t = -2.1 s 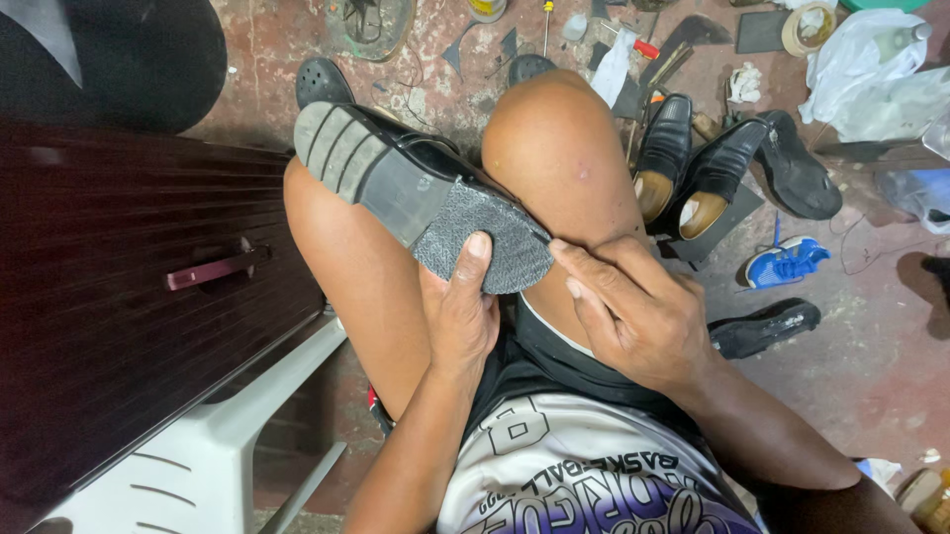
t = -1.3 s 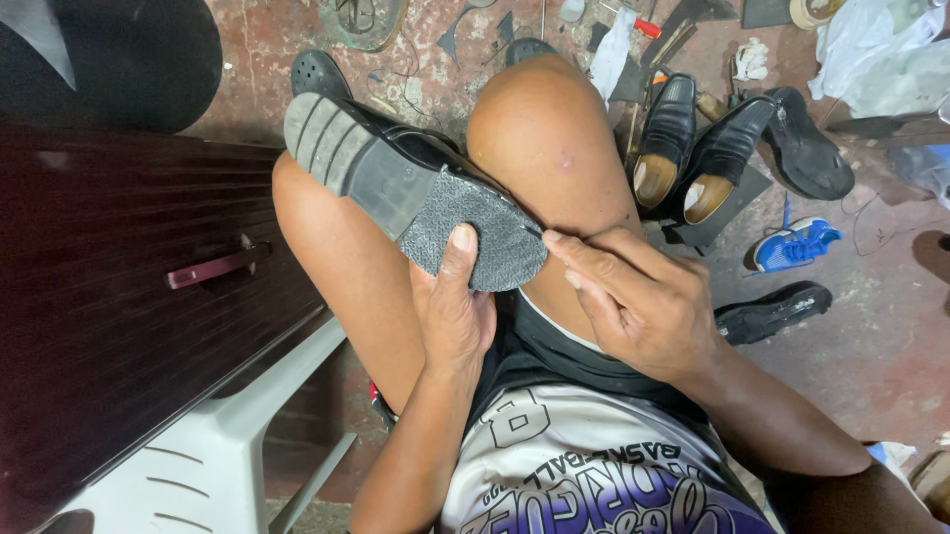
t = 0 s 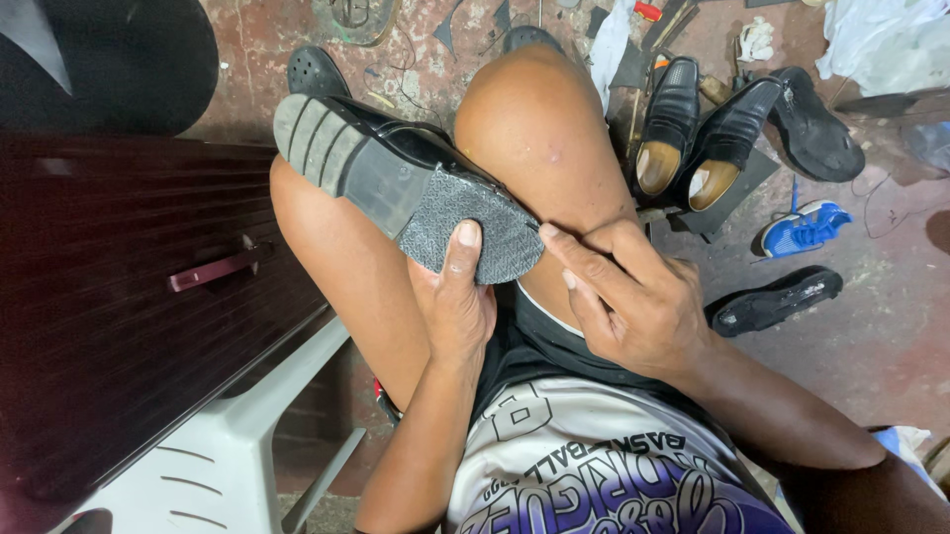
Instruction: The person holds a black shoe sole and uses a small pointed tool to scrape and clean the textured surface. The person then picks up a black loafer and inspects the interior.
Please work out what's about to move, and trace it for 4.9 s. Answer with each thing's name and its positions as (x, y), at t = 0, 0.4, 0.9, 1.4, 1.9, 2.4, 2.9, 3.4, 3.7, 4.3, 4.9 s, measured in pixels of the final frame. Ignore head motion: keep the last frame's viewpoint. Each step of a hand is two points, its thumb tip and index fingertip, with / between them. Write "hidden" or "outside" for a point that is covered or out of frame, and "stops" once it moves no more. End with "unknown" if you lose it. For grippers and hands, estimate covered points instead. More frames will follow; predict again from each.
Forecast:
small pointed tool with wooden handle: (576, 249) (578, 252) (573, 246) (564, 237) (558, 230) (587, 254) (572, 244) (544, 223) (574, 246) (566, 236) (549, 218)
left hand: (469, 227)/(459, 194) (479, 231)/(463, 192) (482, 230)/(463, 192) (486, 233)/(466, 197) (487, 233)/(463, 197) (483, 234)/(469, 198) (488, 232)/(470, 199) (493, 236)/(471, 199) (496, 235)/(482, 205) (499, 236)/(477, 204) (504, 233)/(485, 204)
right hand: (575, 271)/(549, 232) (576, 267)/(550, 232) (578, 257)/(546, 221) (573, 257)/(533, 216) (555, 250)/(518, 208) (578, 255)/(557, 214) (576, 261)/(541, 226) (540, 244)/(511, 203) (565, 244)/(545, 206) (564, 259)/(532, 220) (553, 248)/(515, 203)

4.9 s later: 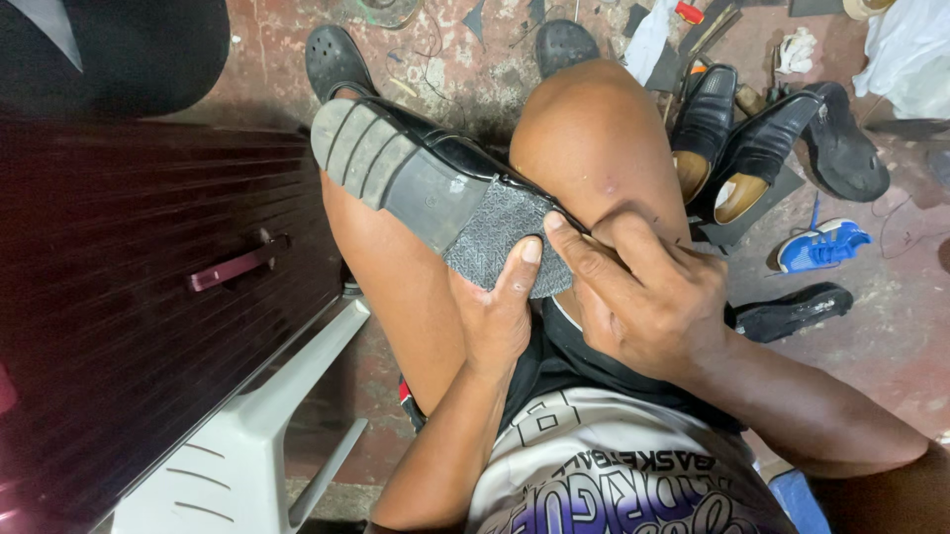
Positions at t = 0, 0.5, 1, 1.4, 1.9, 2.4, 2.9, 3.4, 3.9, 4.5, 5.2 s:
small pointed tool with wooden handle: (589, 237) (576, 234) (633, 276) (595, 250) (579, 234) (571, 233) (609, 245) (590, 250) (574, 225) (586, 254) (577, 242)
left hand: (534, 246)/(515, 215) (523, 248)/(504, 214) (521, 249)/(514, 215) (520, 247)/(504, 208) (529, 249)/(513, 213) (522, 246)/(500, 211) (520, 256)/(502, 217) (528, 253)/(518, 220) (537, 260)/(520, 216) (502, 251)/(508, 216) (509, 246)/(507, 214)
right hand: (590, 267)/(557, 221) (576, 261)/(539, 219) (622, 271)/(598, 231) (583, 273)/(558, 234) (574, 265)/(544, 219) (566, 272)/(536, 219) (595, 245)/(571, 203) (584, 277)/(554, 236) (572, 253)/(537, 223) (578, 279)/(551, 241) (570, 266)/(535, 223)

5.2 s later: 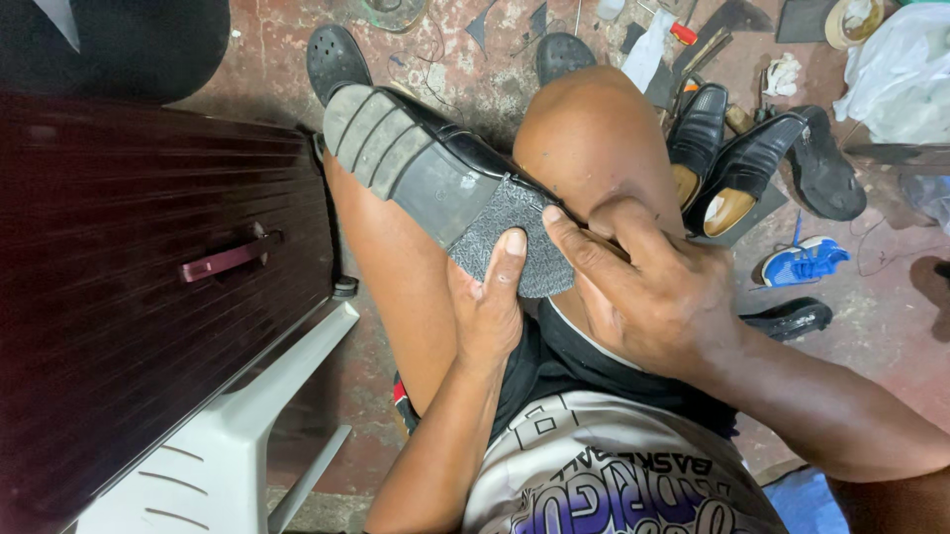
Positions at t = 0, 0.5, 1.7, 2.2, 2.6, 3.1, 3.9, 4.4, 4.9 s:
small pointed tool with wooden handle: (591, 233) (574, 224) (579, 229) (570, 220) (584, 225) (585, 239) (610, 251) (586, 232) (572, 214)
left hand: (517, 238)/(515, 208) (507, 237)/(497, 198) (511, 238)/(505, 199) (514, 238)/(502, 199) (514, 244)/(506, 204) (517, 244)/(514, 207) (527, 253)/(513, 212) (524, 244)/(514, 208) (522, 241)/(509, 200)
right hand: (581, 257)/(551, 212) (569, 262)/(533, 214) (567, 263)/(539, 213) (571, 259)/(531, 212) (575, 233)/(552, 189) (576, 262)/(549, 222) (596, 247)/(580, 204) (576, 266)/(551, 218) (562, 253)/(533, 208)

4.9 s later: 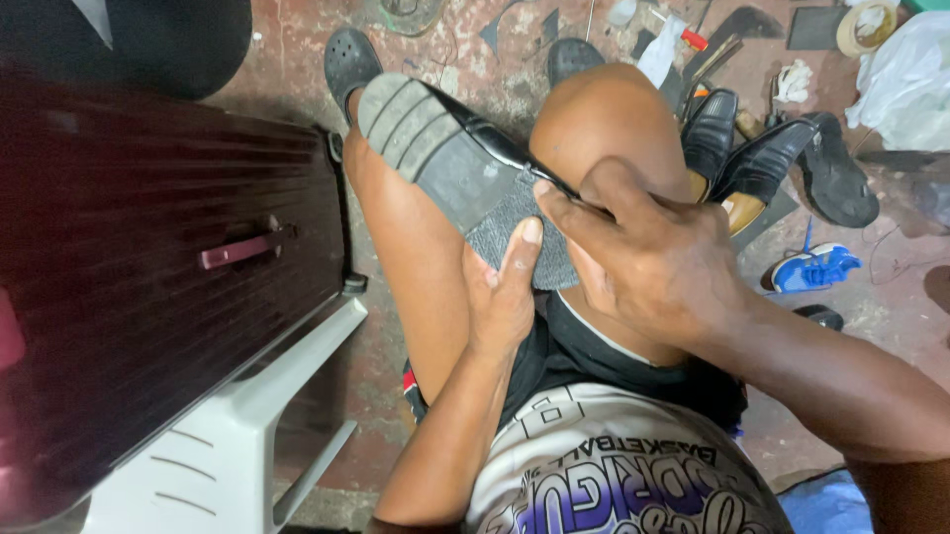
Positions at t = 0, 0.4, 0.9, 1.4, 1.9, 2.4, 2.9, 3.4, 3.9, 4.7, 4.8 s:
small pointed tool with wooden handle: (580, 200) (570, 203) (644, 247) (621, 230) (639, 247) (618, 229) (661, 199) (661, 252) (653, 245) (647, 218) (637, 209)
left hand: (533, 230)/(520, 192) (522, 230)/(517, 188) (545, 230)/(527, 194) (554, 238)/(531, 199) (551, 236)/(539, 204) (551, 234)/(533, 199) (532, 232)/(513, 190) (541, 217)/(514, 180) (551, 222)/(519, 189) (554, 227)/(525, 192) (561, 229)/(529, 190)
right hand: (571, 239)/(543, 193) (560, 212)/(536, 169) (631, 255)/(617, 220) (604, 249)/(582, 212) (629, 263)/(607, 226) (605, 256)/(584, 213) (654, 207)/(646, 164) (640, 262)/(639, 222) (636, 263)/(629, 217) (638, 243)/(616, 200) (631, 233)/(608, 198)

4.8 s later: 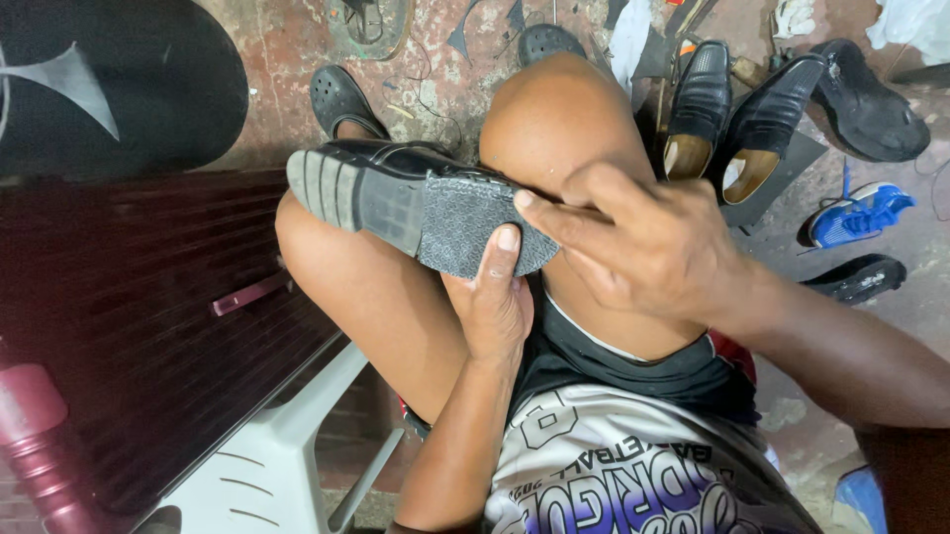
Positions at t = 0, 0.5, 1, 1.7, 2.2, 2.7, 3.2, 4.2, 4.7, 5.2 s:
black shoe with gray textured sole patch: (422, 206) (417, 204) (417, 203) (423, 198) (418, 199) (411, 205) (427, 214) (507, 255) (522, 303) (478, 262)
small pointed tool with wooden handle: (564, 209) (600, 240) (595, 234) (591, 219) (582, 217) (498, 188) (604, 204) (592, 113) (461, 172) (573, 278)
left hand: (510, 235)/(480, 199) (500, 233)/(472, 202) (509, 235)/(478, 199) (507, 238)/(472, 198) (514, 233)/(484, 198) (503, 237)/(469, 192) (484, 256)/(482, 214) (617, 422)/(607, 382) (505, 263)/(514, 222) (408, 229)/(429, 194)
right hand: (568, 233)/(528, 204) (598, 256)/(564, 221) (592, 255)/(557, 216) (582, 233)/(550, 199) (584, 238)/(539, 214) (509, 227)/(466, 191) (583, 233)/(584, 187) (555, 171)/(562, 106) (452, 232)/(436, 187) (572, 279)/(555, 241)

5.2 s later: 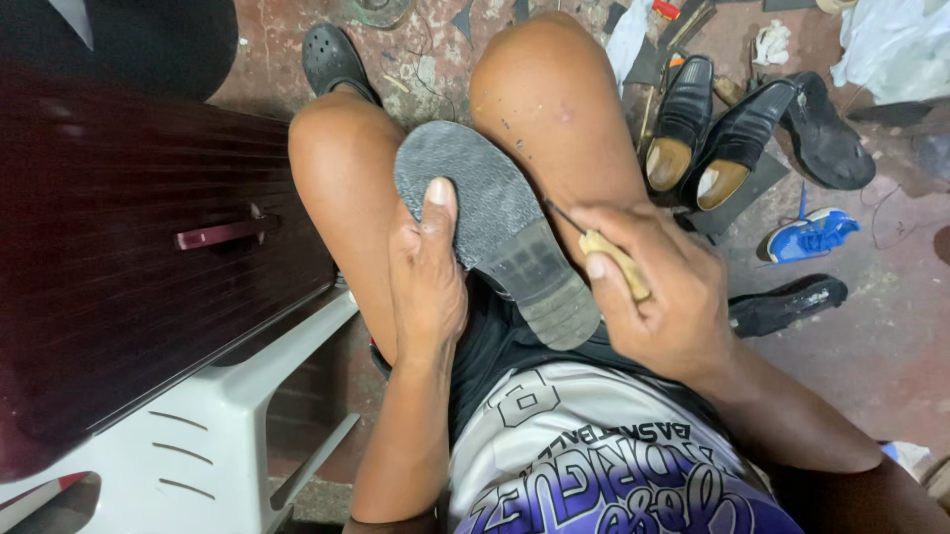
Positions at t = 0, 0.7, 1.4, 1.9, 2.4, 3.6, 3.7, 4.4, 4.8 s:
black shoe with gray textured sole patch: (496, 230) (483, 217) (494, 213) (491, 211) (489, 209) (493, 212) (493, 212) (501, 219) (501, 220)
small pointed tool with wooden handle: (597, 246) (558, 240) (571, 239) (569, 236) (565, 229) (571, 222) (565, 205) (596, 248) (588, 246)
left hand: (433, 186)/(454, 158) (425, 178)/(454, 154) (436, 173)/(450, 145) (436, 175)/(450, 145) (442, 175)/(443, 143) (465, 190)/(467, 159) (471, 191)/(473, 163) (462, 191)/(471, 165) (464, 186)/(476, 162)
right hand: (594, 249)/(584, 207) (562, 245)/(549, 203) (573, 252)/(561, 199) (571, 247)/(559, 199) (567, 242)/(555, 193) (568, 232)/(552, 192) (560, 220)/(543, 181) (590, 255)/(575, 211) (583, 257)/(568, 215)

